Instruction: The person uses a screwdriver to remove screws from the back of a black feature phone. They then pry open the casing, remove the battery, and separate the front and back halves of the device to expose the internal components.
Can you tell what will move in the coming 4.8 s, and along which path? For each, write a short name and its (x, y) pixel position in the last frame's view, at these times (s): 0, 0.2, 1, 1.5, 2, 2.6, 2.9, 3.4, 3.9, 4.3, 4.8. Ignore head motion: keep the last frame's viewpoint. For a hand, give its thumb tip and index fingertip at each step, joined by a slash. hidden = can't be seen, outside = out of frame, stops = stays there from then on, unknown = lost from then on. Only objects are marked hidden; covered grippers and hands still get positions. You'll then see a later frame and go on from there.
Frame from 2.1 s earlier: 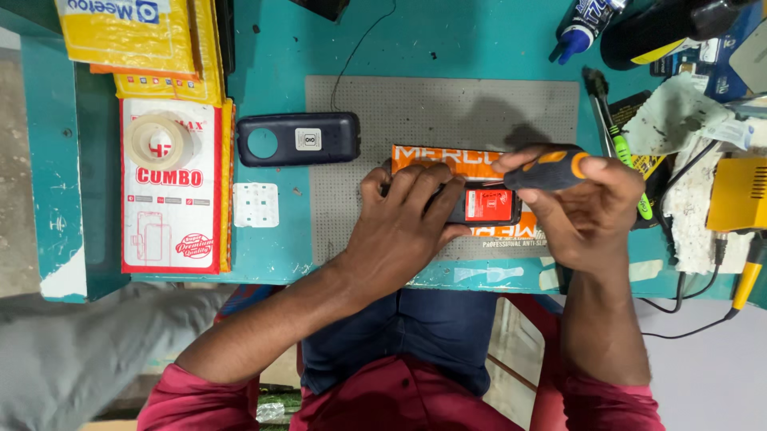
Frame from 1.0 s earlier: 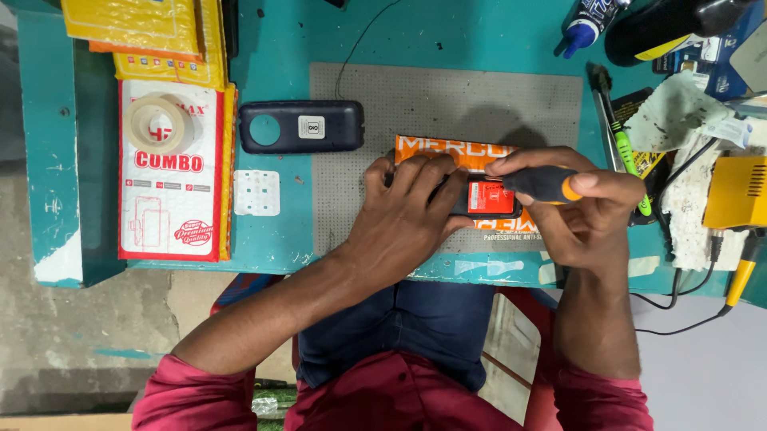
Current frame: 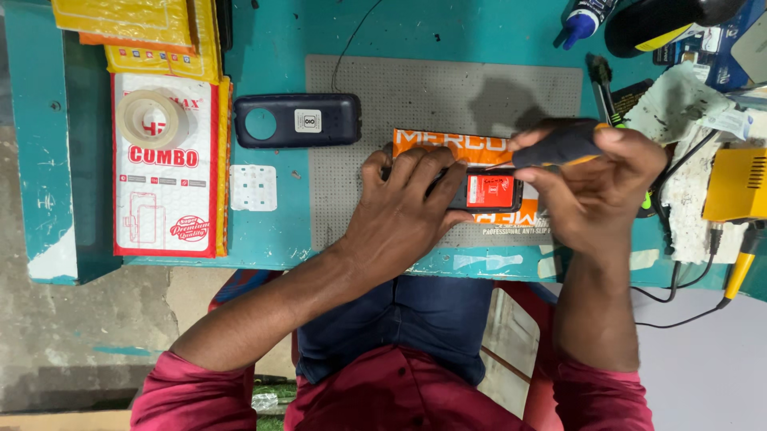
black and orange screwdriver: (546, 148) (546, 160) (593, 148) (615, 165) (594, 173) (598, 183) (589, 176) (575, 182) (588, 176) (586, 171) (587, 158)
left hand: (469, 226)/(458, 164) (468, 229)/(458, 163) (465, 226)/(458, 164) (464, 225)/(459, 166) (462, 229)/(461, 168) (471, 227)/(469, 167) (475, 231)/(471, 167) (471, 232)/(471, 174) (474, 230)/(464, 168) stops
right hand: (518, 178)/(596, 134) (509, 196)/(584, 154) (546, 158)/(661, 137) (572, 175)/(697, 160) (553, 182)/(654, 177) (551, 187)/(654, 186) (570, 184)/(645, 170) (565, 195)/(613, 174) (561, 183)/(625, 167) (562, 180)/(632, 166) (555, 176)/(625, 146)

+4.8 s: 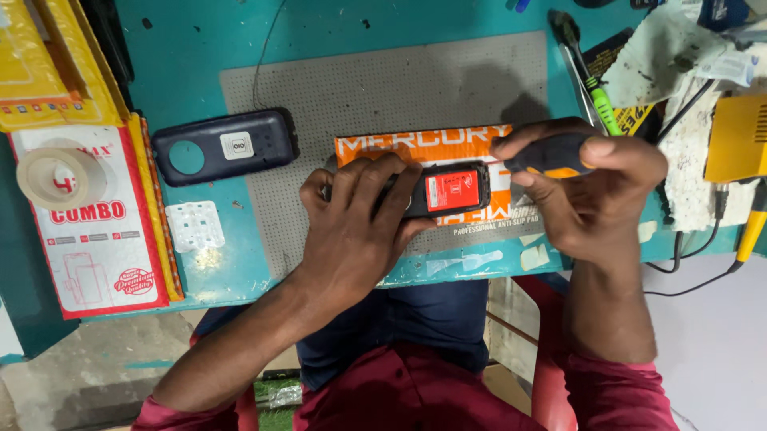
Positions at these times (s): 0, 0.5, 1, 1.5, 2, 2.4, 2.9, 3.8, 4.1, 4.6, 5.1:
black feature phone with red battery: (418, 193) (420, 193) (415, 195) (410, 189) (412, 179) (413, 171) (412, 170) (415, 170) (417, 173) (419, 178) (423, 190)
black and orange screwdriver: (539, 156) (536, 155) (538, 167) (548, 173) (558, 177) (605, 211) (594, 224) (563, 187) (567, 163) (577, 169) (597, 164)
left hand: (430, 232)/(410, 170) (431, 231)/(410, 173) (428, 235)/(409, 177) (425, 232)/(405, 173) (427, 227)/(405, 166) (425, 222)/(408, 160) (427, 223)/(407, 161) (429, 223)/(408, 163) (432, 223)/(410, 159) (438, 223)/(412, 162) (446, 235)/(418, 171)
right hand: (512, 173)/(574, 145) (512, 175)/(567, 140) (501, 198)/(564, 168) (504, 189)/(599, 166) (505, 181)/(593, 174) (712, 222)/(595, 178) (556, 211)/(572, 184) (548, 199)/(565, 147) (616, 197)/(569, 126) (529, 171)/(643, 145) (542, 163)/(671, 138)

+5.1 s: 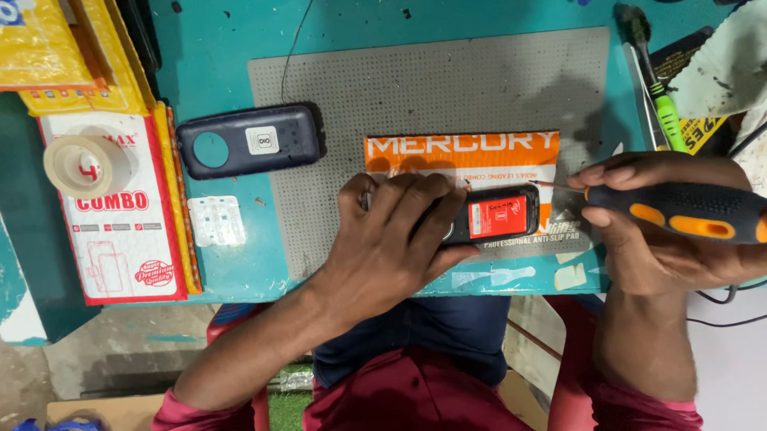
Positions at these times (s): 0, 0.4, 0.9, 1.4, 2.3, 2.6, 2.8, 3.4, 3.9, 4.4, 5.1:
black feature phone with red battery: (457, 218) (471, 222) (471, 222) (471, 222) (458, 215) (433, 176) (435, 172) (434, 171) (434, 173) (435, 175) (430, 181)
black and orange screwdriver: (659, 208) (661, 195) (665, 190) (674, 164) (675, 178) (648, 189) (621, 191) (601, 201) (586, 209) (574, 205) (571, 205)
left hand: (476, 260)/(452, 191) (442, 188)/(462, 164) (450, 175)/(457, 165) (255, 121)/(257, 121) (444, 241)/(442, 178) (413, 204)/(415, 144) stops
right hand: (591, 192)/(761, 199) (596, 194)/outside (595, 186)/outside (621, 162)/(661, 147) (593, 175)/outside (570, 190)/outside (558, 193)/(732, 207) (538, 194)/(677, 211) (520, 220)/(643, 233) (563, 189)/(616, 196) (541, 197)/(640, 205)

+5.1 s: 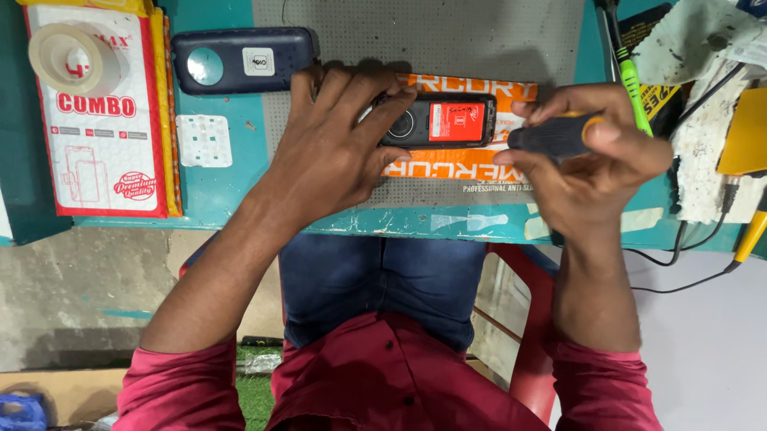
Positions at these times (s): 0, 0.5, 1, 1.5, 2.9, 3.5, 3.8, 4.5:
right hand: (518, 141)/(603, 120) (512, 143)/(607, 120) (516, 148)/(601, 117) (496, 163)/(574, 130) (512, 159)/(578, 147) (496, 151)/(591, 133) (500, 152)/(601, 131) (506, 151)/(622, 125)

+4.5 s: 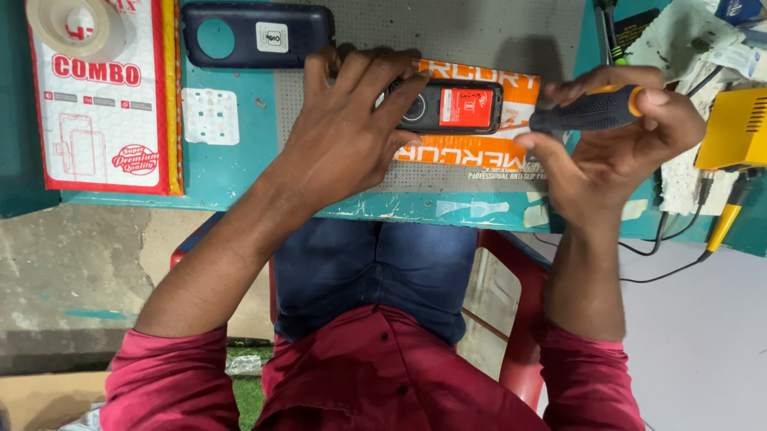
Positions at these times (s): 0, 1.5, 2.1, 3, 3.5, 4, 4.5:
black feature phone with red battery: (434, 105) (434, 105) (431, 99) (391, 18) (390, 16) outside outside
black and orange screwdriver: (578, 113) (578, 113) (671, 82) (635, 69) (582, 94) hidden hidden
left hand: (412, 144)/(421, 79) (414, 144)/(421, 78) (414, 143)/(417, 72) (338, 67)/(376, 29) (340, 63)/(377, 29) (318, 32)/outside (308, 20)/outside
right hand: (521, 135)/(643, 99) (521, 138)/(614, 87) (596, 103)/(749, 66) (586, 113)/(678, 21) (562, 132)/(585, 56) (475, 36)/(481, 19) (465, 27)/(465, 23)

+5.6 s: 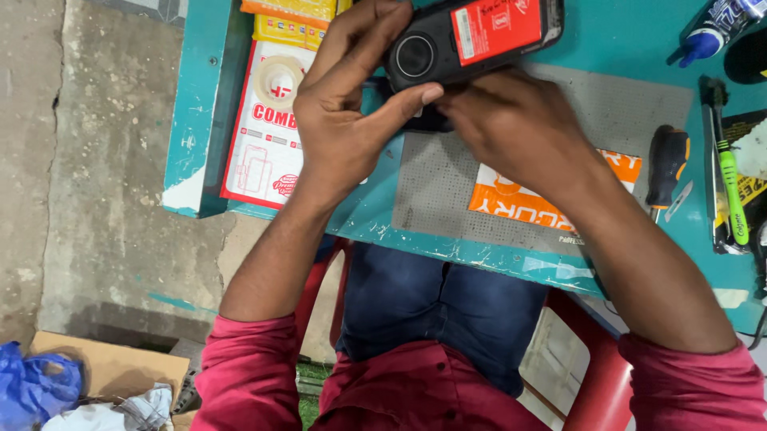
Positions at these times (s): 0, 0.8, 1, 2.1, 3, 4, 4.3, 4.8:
black feature phone with red battery: (472, 35) (560, 205) (552, 204) (527, 163) (519, 170) (522, 182) (518, 181) (528, 185)
left hand: (434, 93)/(403, 21) (527, 223)/(552, 180) (534, 227)/(559, 179) (533, 194)/(519, 145) (534, 203)/(516, 147) (528, 193)/(521, 145) (525, 192)/(524, 157) (531, 201)/(531, 165)
right hand: (447, 113)/(443, 94) (578, 185)/(587, 151) (569, 178)/(577, 129) (548, 225)/(560, 212) (544, 226)/(556, 218) (545, 223)/(556, 208) (538, 223)/(549, 210) (543, 210)/(555, 195)

